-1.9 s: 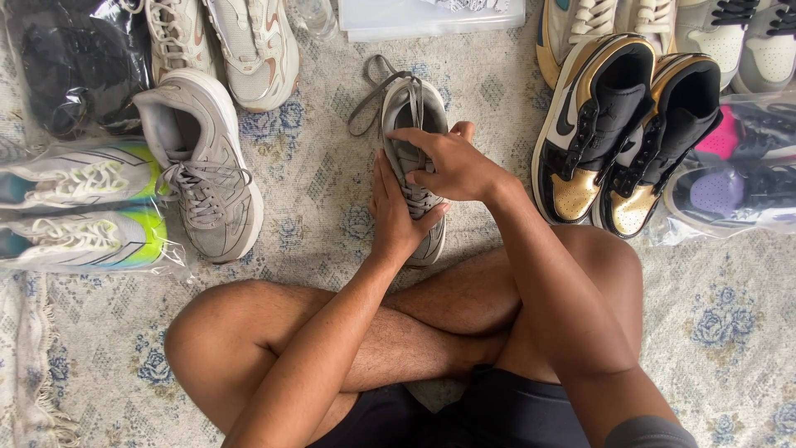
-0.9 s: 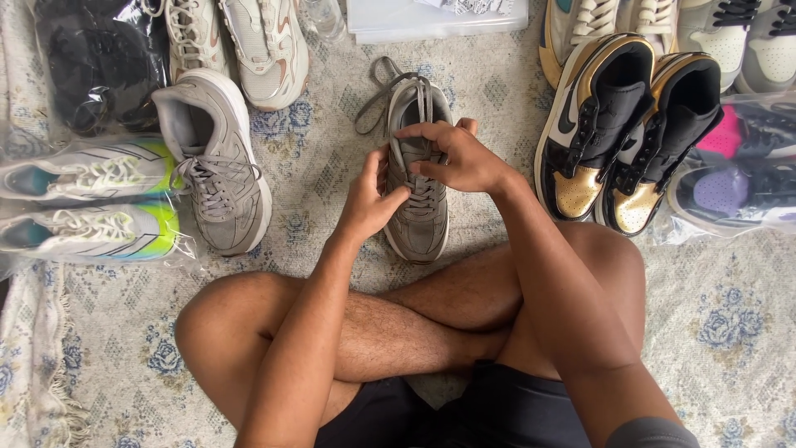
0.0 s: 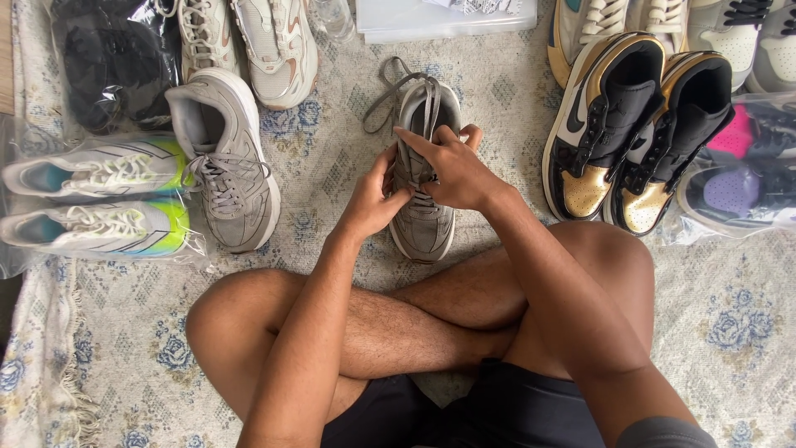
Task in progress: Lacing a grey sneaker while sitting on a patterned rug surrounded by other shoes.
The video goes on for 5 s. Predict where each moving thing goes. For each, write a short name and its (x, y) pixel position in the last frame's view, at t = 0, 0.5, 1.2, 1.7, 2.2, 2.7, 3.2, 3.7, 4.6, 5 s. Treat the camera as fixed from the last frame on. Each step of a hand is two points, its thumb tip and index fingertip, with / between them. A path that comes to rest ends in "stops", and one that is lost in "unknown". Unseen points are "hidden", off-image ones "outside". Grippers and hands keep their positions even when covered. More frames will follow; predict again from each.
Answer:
left hand: (410, 191)/(400, 145) (410, 192)/(401, 147) (457, 208)/(406, 145) (463, 200)/(404, 161) (454, 194)/(402, 152) (434, 190)/(400, 154) (426, 192)/(400, 151) (424, 192)/(399, 152) (440, 189)/(388, 142) (428, 183)/(414, 186)
right hand: (425, 190)/(402, 132) (430, 194)/(406, 136) (430, 176)/(406, 125) (434, 173)/(402, 141) (443, 176)/(423, 112) (430, 172)/(408, 138) (439, 185)/(407, 135) (433, 180)/(404, 132) (451, 173)/(430, 106) (446, 161)/(453, 156)

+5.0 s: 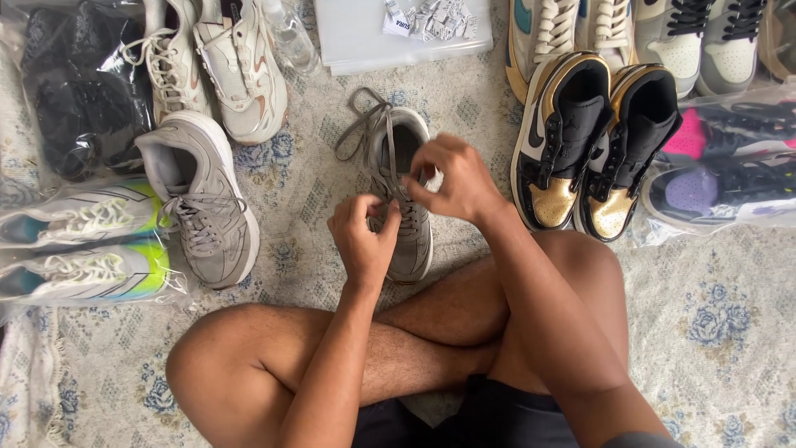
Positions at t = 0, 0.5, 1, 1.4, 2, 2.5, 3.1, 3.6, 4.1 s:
grey sneaker with grey laces: (400, 197) (397, 199) (398, 206) (399, 223) (395, 269) (405, 227) (402, 219) (403, 222) (402, 212)
left hand: (396, 204)/(382, 208) (382, 200)/(380, 208) (382, 199)/(387, 197) (354, 189)/(366, 190) (230, 163)/(250, 174) (324, 198)/(294, 166) (373, 213)/(390, 185) (392, 206)/(391, 188) (402, 187)/(398, 192)
right hand: (410, 182)/(417, 177) (401, 207)/(412, 199) (407, 201)/(415, 203) (435, 165)/(427, 177) (448, 82)/(435, 126) (451, 143)/(473, 150) (418, 256)/(435, 181) (407, 259)/(433, 176) (403, 260)/(432, 170)

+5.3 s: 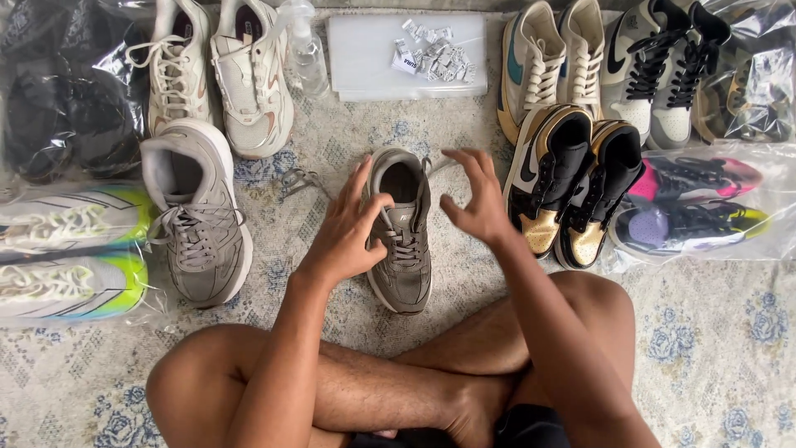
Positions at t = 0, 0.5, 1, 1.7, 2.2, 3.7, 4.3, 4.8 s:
left hand: (377, 237)/(389, 203) (381, 223)/(386, 223) (368, 186)/(359, 189) (392, 210)/(387, 202) (392, 209)/(383, 210) (428, 256)/(374, 230) stops
right hand: (441, 196)/(443, 149) (377, 268)/(430, 203) (374, 273)/(424, 203) (406, 210)/(399, 194) (435, 203)/(425, 188) (394, 217)/(395, 220) (380, 232)/(396, 212) (366, 211)/(392, 209)

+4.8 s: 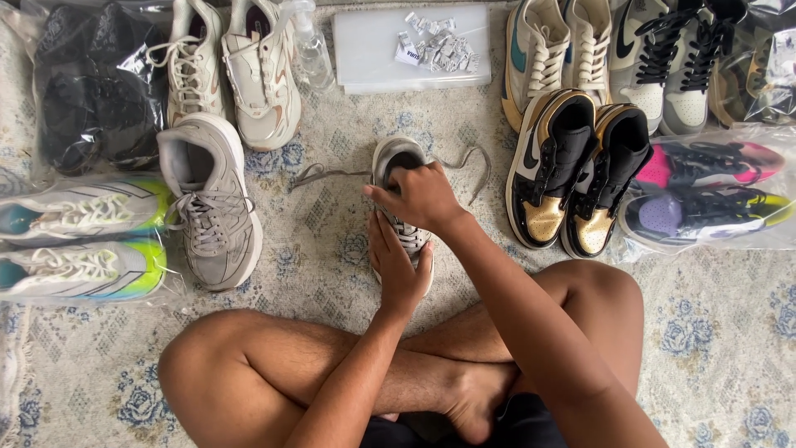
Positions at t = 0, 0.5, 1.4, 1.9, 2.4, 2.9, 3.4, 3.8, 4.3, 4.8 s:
left hand: (431, 244)/(382, 212) (430, 246)/(382, 213) (433, 244)/(382, 210) (429, 236)/(365, 196) (417, 215)/(404, 189) (414, 208)/(403, 195) (411, 199)/(405, 193) (410, 203)/(405, 193) (410, 211)/(405, 195) (407, 212)/(406, 192)
right hand: (369, 195)/(395, 196) (374, 166)/(376, 170) (375, 154)/(375, 147) (443, 207)/(436, 165) (438, 211)/(425, 172) (432, 205)/(421, 170) (429, 199)/(422, 188) (422, 197)/(417, 197) (423, 199)/(424, 188) (420, 203)/(418, 189)

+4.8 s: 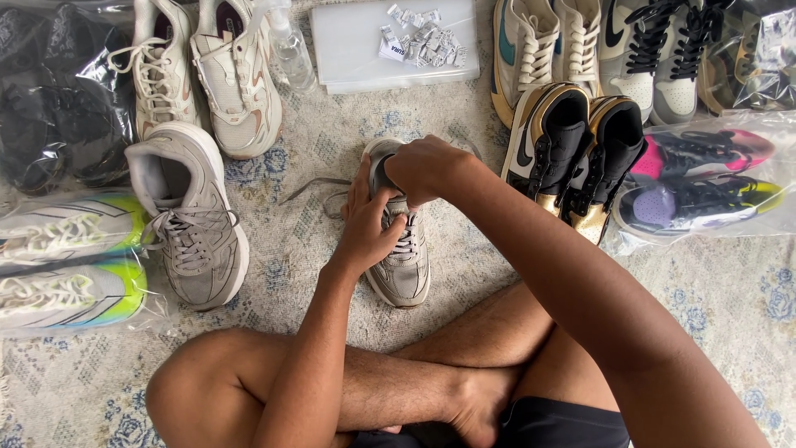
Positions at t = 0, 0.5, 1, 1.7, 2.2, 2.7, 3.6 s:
left hand: (402, 219)/(400, 198) (409, 222)/(398, 200) (416, 226)/(395, 205) (385, 212)/(383, 196) (385, 205)/(379, 191) (389, 209)/(392, 202) (382, 183)/(379, 189)
right hand: (415, 208)/(412, 193) (410, 173)/(414, 181) (420, 171)/(422, 174) (393, 210)/(396, 208) (405, 210)/(404, 211) stops

